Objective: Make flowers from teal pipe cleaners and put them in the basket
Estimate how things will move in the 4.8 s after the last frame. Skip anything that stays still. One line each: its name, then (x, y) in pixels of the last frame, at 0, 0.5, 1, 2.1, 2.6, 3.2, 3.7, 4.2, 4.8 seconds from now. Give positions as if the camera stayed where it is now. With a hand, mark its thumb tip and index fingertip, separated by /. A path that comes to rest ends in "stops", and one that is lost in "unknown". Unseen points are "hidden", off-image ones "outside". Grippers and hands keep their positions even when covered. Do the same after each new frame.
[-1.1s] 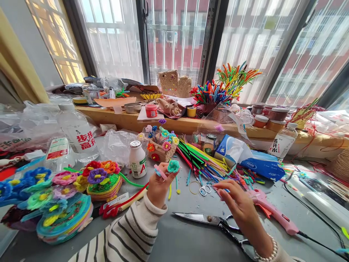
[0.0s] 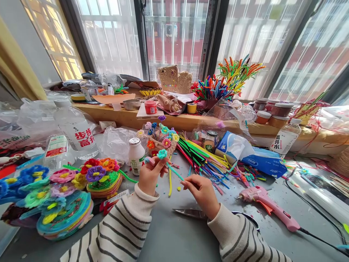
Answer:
teal pipe cleaner flower: (166, 159) (172, 154) (175, 155) (167, 151) (172, 153) (172, 153) (163, 151) (165, 153) (161, 153)
small silver scissors: (204, 185) (204, 185) (204, 184) (188, 203) (184, 208) (183, 212) (184, 203) (186, 203) (188, 201)
short pink pipe cleaner piece: (151, 160) (160, 164) (162, 167) (157, 164) (161, 165) (161, 165) (156, 165) stops
left hand: (169, 160)/(169, 162) (174, 165)/(175, 169) (176, 166)/(179, 170) (174, 165)/(174, 157) (177, 167)/(179, 160) (177, 168)/(179, 161) (171, 164)/(173, 158) (175, 166)/(175, 161) (173, 165)/(173, 159)
right hand: (183, 182)/(182, 188) (207, 169)/(207, 172) (214, 189)/(213, 186) (190, 210)/(185, 219) (187, 219)/(183, 227) (182, 228)/(183, 232) (180, 209)/(189, 224) (185, 209)/(189, 227) (183, 206)/(197, 220)

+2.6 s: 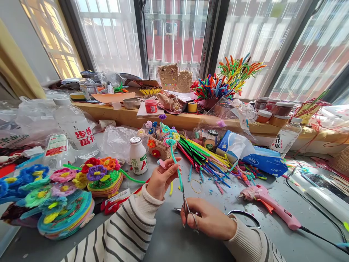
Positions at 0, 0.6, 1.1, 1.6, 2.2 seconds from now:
teal pipe cleaner flower: (173, 151) (173, 152) (165, 149) (166, 151) (162, 152)
small silver scissors: (186, 207) (185, 210) (185, 201) (188, 201) (189, 199)
right hand: (189, 218)/(185, 225) (184, 226)/(185, 230) (182, 207)/(191, 222) (187, 208)/(190, 225) (185, 205)/(199, 218)

